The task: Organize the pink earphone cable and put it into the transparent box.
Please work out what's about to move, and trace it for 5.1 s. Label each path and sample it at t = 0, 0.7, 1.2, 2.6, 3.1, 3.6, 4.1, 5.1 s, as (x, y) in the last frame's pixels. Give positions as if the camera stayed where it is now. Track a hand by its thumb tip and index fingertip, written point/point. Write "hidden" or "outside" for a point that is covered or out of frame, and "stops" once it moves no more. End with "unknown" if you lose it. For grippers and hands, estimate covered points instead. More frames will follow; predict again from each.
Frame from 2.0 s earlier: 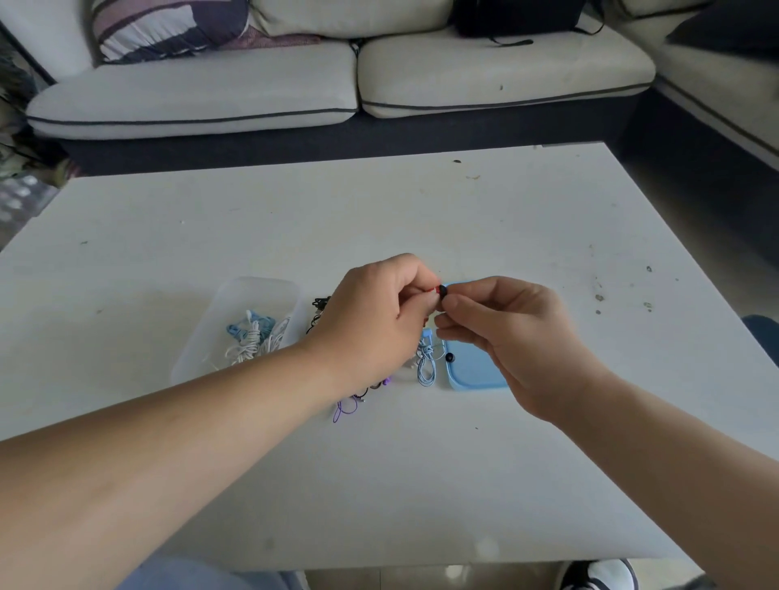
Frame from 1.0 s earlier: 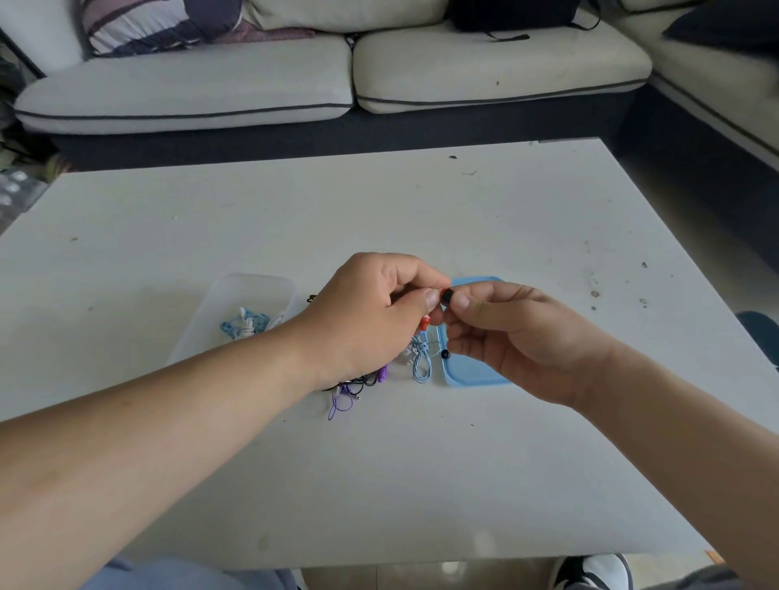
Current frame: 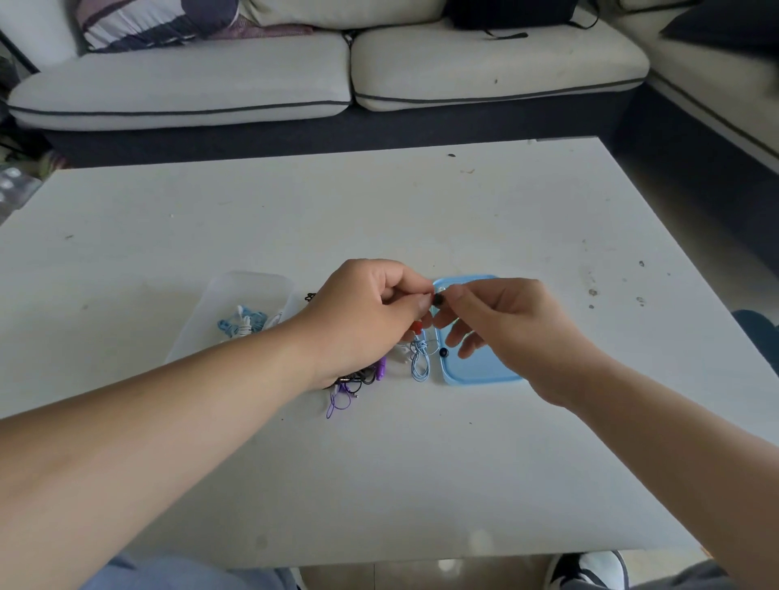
pink earphone cable: (417, 327) (370, 357) (375, 340) (408, 353) (405, 342) (411, 338) (411, 336) (408, 343)
black ear tip: (437, 299) (421, 291) hidden hidden hidden hidden hidden hidden
black ear tip: (443, 352) (436, 321) (432, 301) (438, 290) (433, 287) (433, 279) (433, 276) (432, 285)
left hand: (419, 299)/(433, 303) (411, 286)/(417, 295) (410, 294)/(418, 282) (422, 300)/(425, 272) (422, 293)/(418, 272) (427, 293)/(411, 270) (427, 289)/(410, 269) (418, 298)/(418, 273)
right hand: (453, 292)/(440, 318) (455, 356)/(445, 365) (438, 314)/(425, 306) (442, 304)/(442, 305) (438, 300)/(436, 303) (438, 296)/(436, 297) (444, 288)/(431, 294) (444, 293)/(430, 298)

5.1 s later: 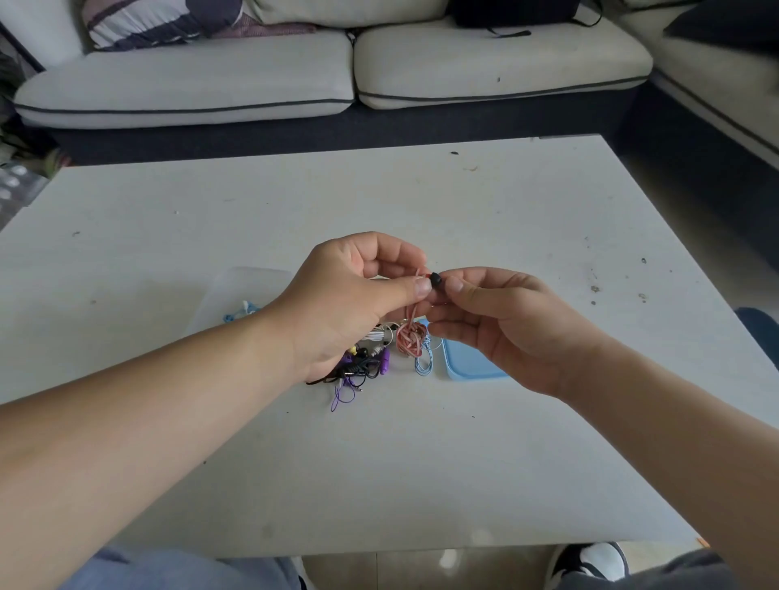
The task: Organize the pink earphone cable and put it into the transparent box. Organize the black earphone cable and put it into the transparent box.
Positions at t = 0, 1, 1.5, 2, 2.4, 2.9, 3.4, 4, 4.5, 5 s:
pink earphone cable: (411, 336) (326, 339) (325, 336) (247, 322) (271, 319) (279, 311) (240, 319) stops
black earphone cable: (351, 367) (351, 367) (351, 367) (351, 367) (351, 367) (351, 367) (365, 365) (331, 324) (350, 321) (355, 328)
black ear tip: (436, 280) (344, 277) (341, 277) (248, 284) (286, 307) (286, 302) (285, 302) hidden hidden hidden
left hand: (422, 292)/(422, 268) (332, 292)/(328, 264) (327, 291)/(325, 262) (229, 282)/(243, 262) (236, 293)/(259, 280) (245, 324)/(251, 337) (340, 379)/(343, 360) (326, 308)/(380, 295) (402, 254)/(402, 297) (406, 274)/(410, 282)
right hand: (447, 287)/(433, 292) (351, 281)/(345, 284) (349, 280)/(340, 288) (280, 306)/(277, 318) (299, 308)/(296, 321) (365, 313)/(334, 303) (398, 342)/(397, 360) (394, 352)/(385, 301) (420, 316)/(386, 280) (424, 307)/(402, 282)

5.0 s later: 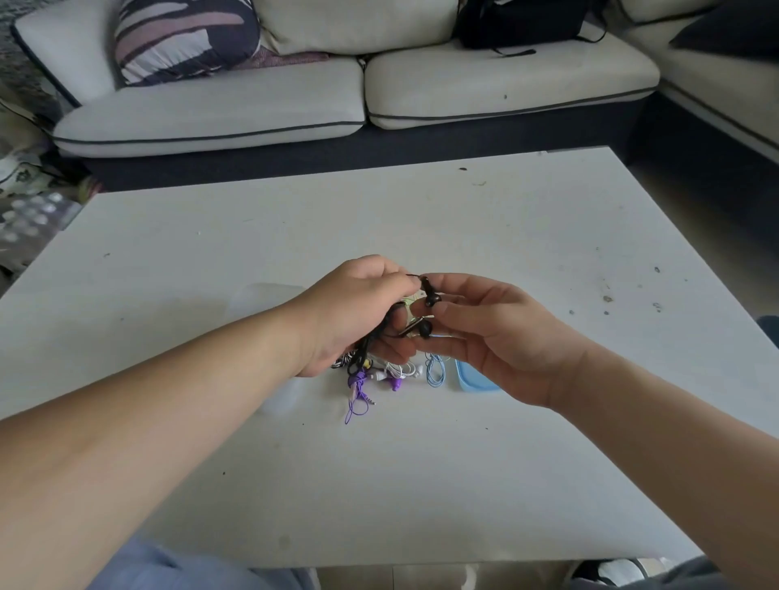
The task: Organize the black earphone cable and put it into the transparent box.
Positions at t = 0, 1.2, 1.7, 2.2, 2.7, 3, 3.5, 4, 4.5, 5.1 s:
black earphone cable: (369, 341) (405, 343) (409, 340) (425, 337) (430, 350) (477, 348) (439, 349) (426, 360) (421, 352) (409, 341)
black ear tip: hidden hidden hidden hidden hidden hidden hidden (518, 316) (501, 286) (458, 260)
left hand: (416, 287)/(421, 295) (418, 285)/(441, 279) (421, 289)/(430, 278) (425, 279)/(433, 275) (463, 267)/(483, 249) (487, 270)/(495, 264) (474, 265)/(486, 259) (463, 282)/(480, 278) (456, 278)/(474, 269) (442, 259)/(444, 257)
right hand: (435, 319)/(413, 295) (444, 304)/(429, 312) (450, 295)/(443, 303) (452, 307)/(446, 308) (472, 296)/(463, 303) (497, 297)/(490, 304) (532, 296)/(526, 298) (534, 313)/(529, 326) (514, 288)/(505, 291) (463, 267)/(457, 269)

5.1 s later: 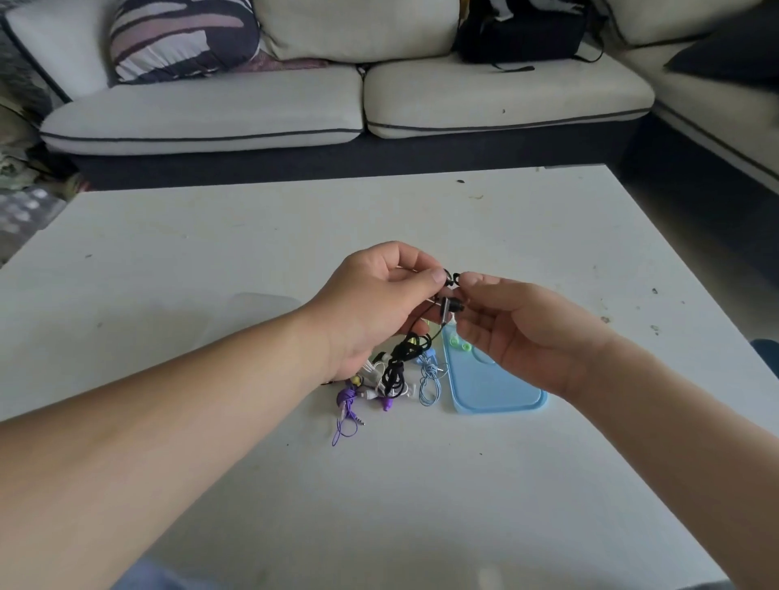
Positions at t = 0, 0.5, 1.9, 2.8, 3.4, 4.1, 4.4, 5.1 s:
black earphone cable: (402, 362) (412, 363) (412, 356) (421, 352) (421, 355) (419, 354) (417, 351) (393, 364)
right hand: (460, 285)/(455, 287) (458, 283)/(428, 291) (455, 285)/(445, 285) (459, 281)/(452, 286) (456, 285)/(438, 296) (455, 280)/(436, 298) (455, 284)/(447, 292) (458, 338)/(423, 315)

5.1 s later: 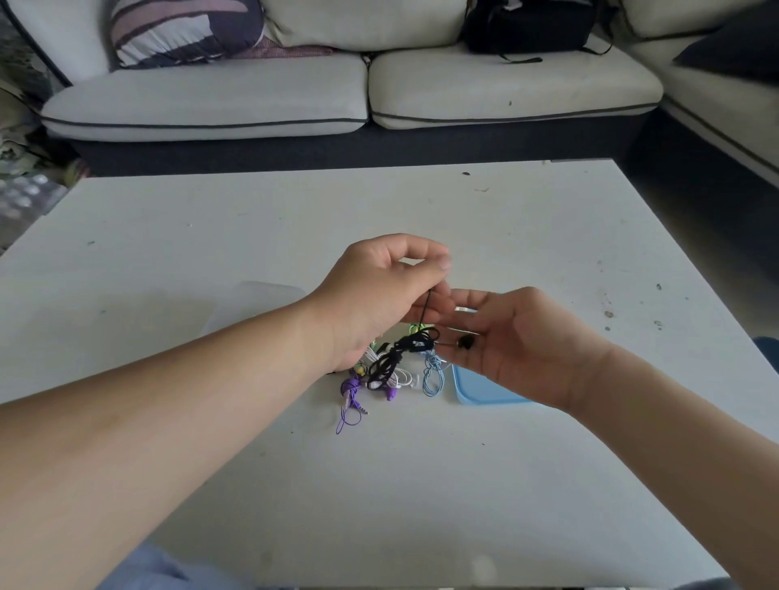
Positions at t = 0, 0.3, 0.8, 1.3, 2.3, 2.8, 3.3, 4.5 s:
black earphone cable: (399, 354) (418, 345) (430, 365) (431, 358) (384, 334) (378, 321) (379, 324) (391, 331)
black ear tip: hidden hidden hidden (495, 327) (437, 276) (430, 236) (426, 242) (437, 256)
left hand: (442, 265)/(448, 263) (426, 275)/(430, 275) (461, 313)/(480, 299) (463, 300)/(463, 295) (417, 261)/(421, 252) (413, 239)/(424, 227) (412, 246)/(418, 235) (421, 264)/(430, 247)
right hand: (464, 330)/(429, 306) (466, 328)/(447, 301) (477, 296)/(473, 318) (521, 308)/(516, 318) (442, 289)/(443, 287) (442, 247)/(427, 248) (436, 254)/(428, 258) (444, 264)/(439, 270)

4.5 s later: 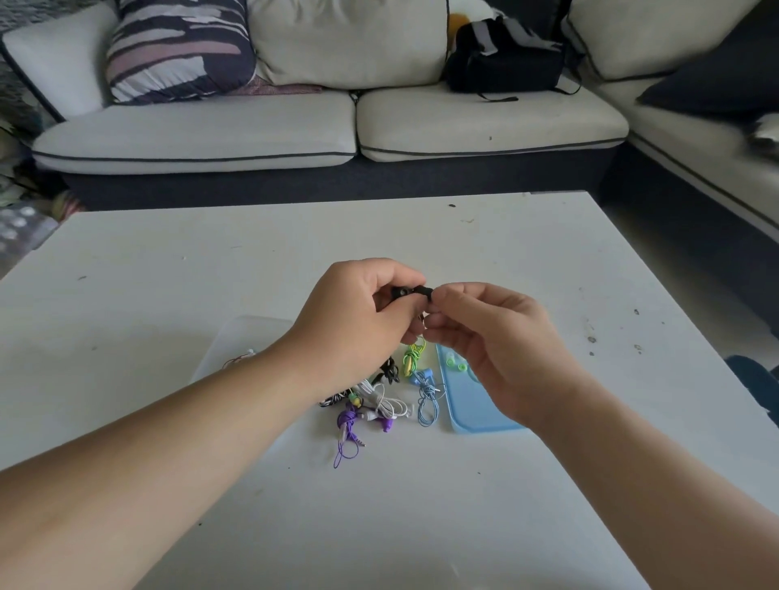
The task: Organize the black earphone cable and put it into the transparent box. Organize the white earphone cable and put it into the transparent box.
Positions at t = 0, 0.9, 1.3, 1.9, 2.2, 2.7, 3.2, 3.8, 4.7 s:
black earphone cable: (388, 366) (381, 383) (378, 381) (351, 379) (259, 370) (266, 393) (268, 396) (248, 363) (248, 363)
white earphone cable: (381, 401) (381, 401) (381, 401) (381, 401) (381, 401) (381, 401) (381, 401) (383, 403) (402, 321)
black ear tip: (430, 294) (429, 309) (423, 306) (391, 305) (283, 293) (269, 338) hidden hidden hidden
left hand: (415, 301)/(423, 285) (409, 315)/(426, 301) (407, 312)/(419, 296) (373, 312)/(383, 295) (265, 301)/(275, 287) (272, 346)/(277, 321) (248, 403)/(275, 375) (354, 397)/(379, 381) (388, 339)/(400, 332)
right hand: (437, 300)/(432, 307) (443, 317)/(419, 316) (435, 311)/(419, 313) (403, 310)/(391, 315) (326, 330)/(323, 340) (302, 362)/(295, 375) (329, 360)/(325, 375) (430, 356)/(409, 361) (425, 378)/(381, 360)

